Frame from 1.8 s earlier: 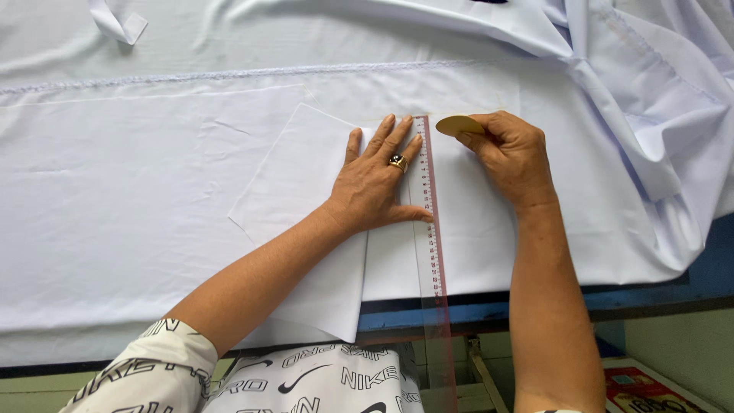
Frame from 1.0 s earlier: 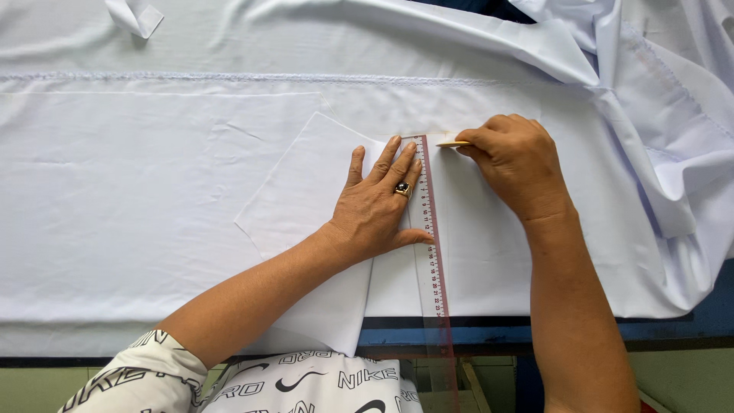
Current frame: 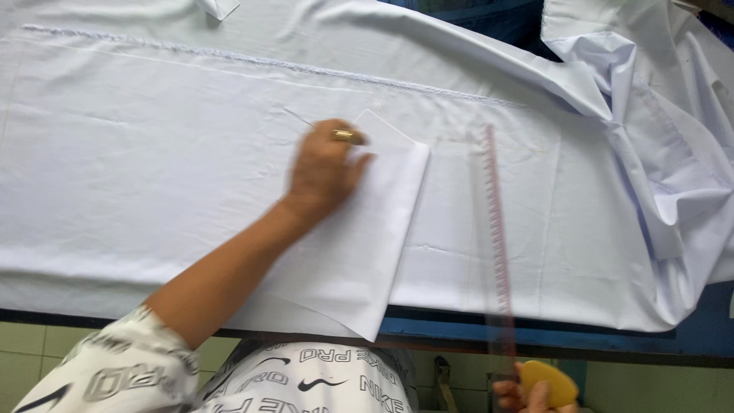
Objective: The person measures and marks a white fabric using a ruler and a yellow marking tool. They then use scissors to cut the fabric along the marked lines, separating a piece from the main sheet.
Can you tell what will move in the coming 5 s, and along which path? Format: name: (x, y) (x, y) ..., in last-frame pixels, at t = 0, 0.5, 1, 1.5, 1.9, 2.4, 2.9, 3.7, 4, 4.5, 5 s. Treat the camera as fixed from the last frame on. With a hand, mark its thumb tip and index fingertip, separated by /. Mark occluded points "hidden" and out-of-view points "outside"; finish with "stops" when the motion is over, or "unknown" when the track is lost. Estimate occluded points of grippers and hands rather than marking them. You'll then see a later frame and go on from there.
clear ruler with red edge: (494, 270) (568, 156) (534, 172) (390, 207) (343, 185) (379, 190) (386, 185) (380, 183) (364, 178) (350, 172) (328, 160)
yellow tailor's chalk: (546, 382) (665, 243) (642, 214) (474, 213) (575, 135) (564, 143) (565, 144) (532, 151) (528, 150) (499, 151) (471, 153)
small cut white fabric piece: (350, 229) (355, 229) (382, 251) stops
left hand: (368, 156)/(364, 142) (317, 203)/(310, 206) (353, 274)/(355, 261) (373, 198)/(359, 197) (322, 180)/(304, 183) (359, 189)/(340, 196) (366, 184)/(349, 192) (365, 178)/(346, 183) (345, 171)/(326, 175) (327, 164)/(308, 168) (311, 151)/(293, 155)
right hand: (536, 383)/(521, 367) (661, 244)/(649, 234) (636, 217)/(630, 214) (477, 218)/(470, 208) (570, 145)/(575, 137) (562, 144)/(562, 139) (564, 145)/(562, 140) (533, 152)/(532, 146) (528, 153)/(527, 146) (495, 156)/(497, 148) (466, 158)/(469, 150)

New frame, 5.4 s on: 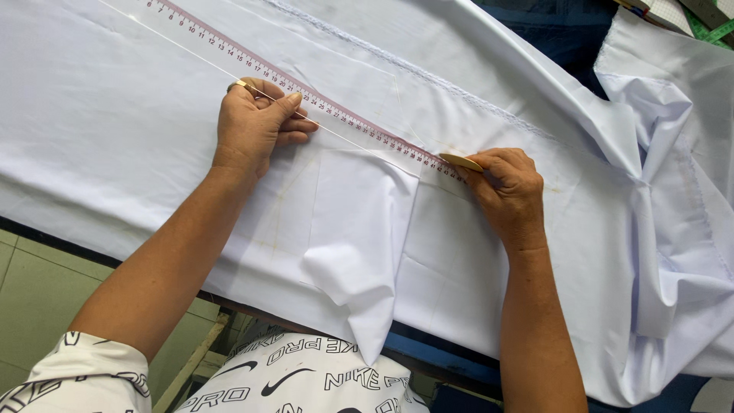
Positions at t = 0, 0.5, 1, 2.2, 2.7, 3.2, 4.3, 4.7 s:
clear ruler with red edge: (312, 111) (313, 84) (324, 54) outside (217, 141) (394, 271) (462, 207) (353, 105)
yellow tailor's chalk: (461, 162) (443, 148) (433, 137) (418, 51) (639, 259) (641, 358) (475, 308) (503, 206)
left hand: (297, 94)/(278, 93) (302, 67)/(281, 64) (314, 32)/(293, 29) outside (164, 50)/(160, 56) (374, 215)/(363, 210) (482, 177)/(484, 119) (393, 101)/(362, 107)
right hand: (456, 168)/(463, 161) (442, 153)/(444, 151) (429, 141)/(435, 144) (411, 55)/(418, 71) (630, 258)/(631, 251) (633, 358)/(632, 345) (472, 315)/(473, 283) (504, 209)/(494, 191)

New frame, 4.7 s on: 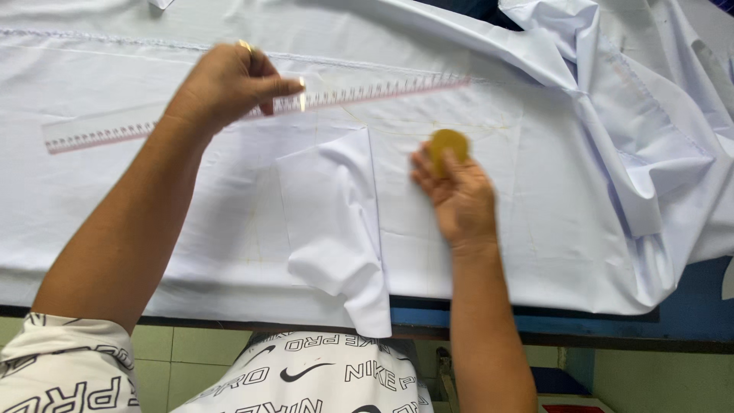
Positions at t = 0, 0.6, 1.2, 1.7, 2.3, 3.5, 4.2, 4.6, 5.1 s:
clear ruler with red edge: (270, 101) (246, 103) (246, 107) (246, 251) (244, 253) (418, 227) (417, 241) (418, 246) (419, 227)
yellow tailor's chalk: (447, 151) (480, 136) (453, 147) (470, 267) (444, 291) (450, 349) (447, 348) (451, 350) (468, 151)
left hand: (305, 86)/(279, 100) (306, 108)/(281, 108) (305, 110)/(277, 111) (297, 252)/(274, 248) (296, 254)/(273, 246) (423, 198)/(428, 147) (423, 236)/(431, 161) stops
right hand: (447, 153)/(437, 141) (470, 137)/(473, 148) (451, 155)/(459, 169) (464, 267)/(461, 270) (445, 294)/(446, 304) (444, 353)/(444, 352) (444, 351)/(444, 349) (449, 353)/(446, 350) (465, 149)/(470, 166)

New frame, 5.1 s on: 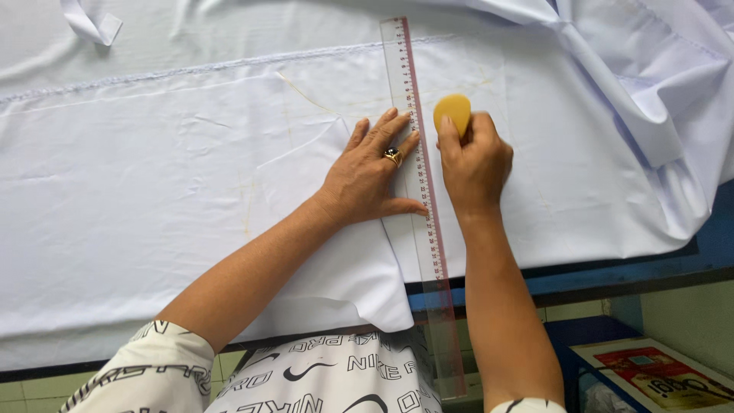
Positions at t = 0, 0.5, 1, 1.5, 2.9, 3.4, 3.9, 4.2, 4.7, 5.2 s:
clear ruler with red edge: (419, 206) (417, 210) (418, 212) (419, 210) (423, 269) (431, 268) (432, 266) (427, 265) (424, 256) (428, 242)
yellow tailor's chalk: (452, 116) (441, 128) (466, 292) (479, 328) (507, 284) (463, 178) (449, 176) (446, 175) (486, 209) (488, 329)
left hand: (426, 218)/(418, 135) (426, 217)/(416, 137) (425, 218)/(416, 136) (428, 218)/(418, 135) (419, 205)/(417, 173) (429, 213)/(411, 156) (427, 213)/(409, 158) (421, 213)/(402, 159) (417, 199)/(400, 147) (417, 181)/(405, 131)
right hand: (449, 115)/(458, 132) (439, 132)/(455, 141) (464, 300)/(477, 311) (477, 328)/(475, 327) (505, 285)/(506, 283) (459, 181)/(465, 184) (447, 174)/(446, 167) (447, 173)/(447, 168) (480, 213)/(488, 214) (483, 334)/(485, 329)

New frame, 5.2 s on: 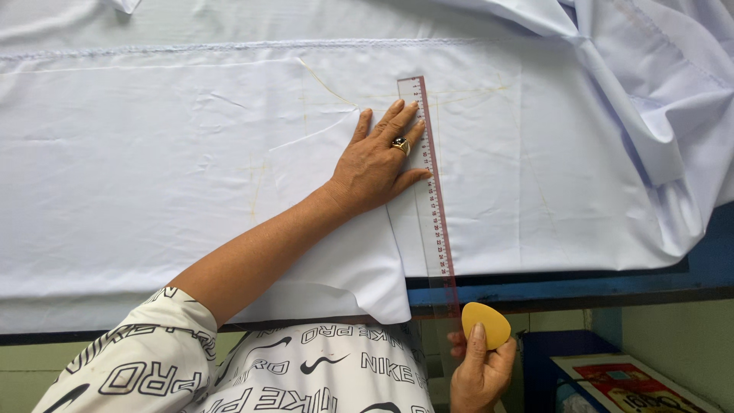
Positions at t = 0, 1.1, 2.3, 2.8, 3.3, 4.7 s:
clear ruler with red edge: (434, 235) (434, 224) (422, 224) (424, 222) (425, 218) (557, 153)
yellow tailor's chalk: (485, 326) (452, 176) (451, 178) (445, 175) (430, 88) (626, 295)
left hand: (429, 173)/(421, 124) (436, 205)/(424, 130) (426, 203)/(414, 127) (427, 202)/(415, 124) (427, 200)/(414, 122) (543, 371)/(522, 344)
right hand: (480, 330)/(481, 326) (450, 181)/(456, 191) (446, 181)/(453, 195) (441, 179)/(448, 191) (428, 90)/(438, 99) (622, 301)/(621, 279)

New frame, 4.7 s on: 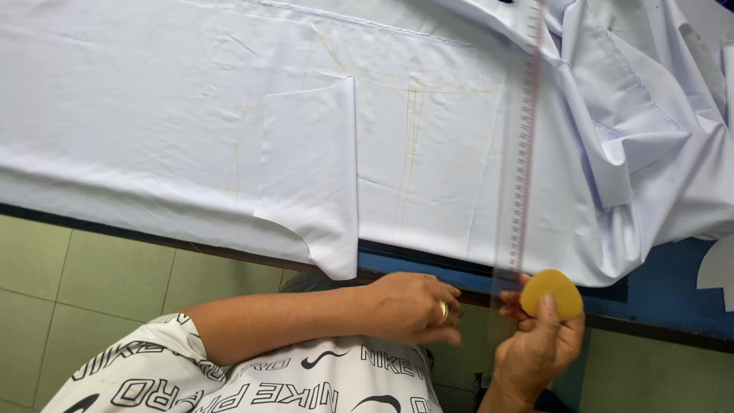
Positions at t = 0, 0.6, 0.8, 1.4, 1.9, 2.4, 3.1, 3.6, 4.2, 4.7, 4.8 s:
clear ruler with red edge: (515, 155) (305, 93) (309, 109) (325, 207) (379, 142) (337, 204) (336, 218) (340, 221) (335, 137) (364, 135) (405, 125)
yellow tailor's chalk: (550, 296) (435, 250) (465, 265) (502, 283) (535, 275) (469, 292) (475, 283) (474, 283) (482, 284) (448, 220) (485, 211)
left hand: (457, 343)/(448, 324) (309, 86)/(315, 56) (307, 104)/(303, 114) (350, 216)/(329, 198) (374, 139)/(355, 137) (345, 206)/(335, 193) (352, 226)/(339, 213) (352, 222)/(331, 210) (333, 130)/(331, 120) (364, 145)/(357, 136) (367, 176)/(356, 153)
right hand: (545, 298)/(550, 282) (431, 257)/(431, 247) (460, 271)/(464, 268) (498, 287)/(505, 291) (533, 277)/(537, 286) (467, 294)/(474, 293) (473, 288)/(486, 276) (468, 288)/(480, 286) (477, 287)/(481, 285) (447, 221)/(450, 216) (478, 210)/(483, 204)

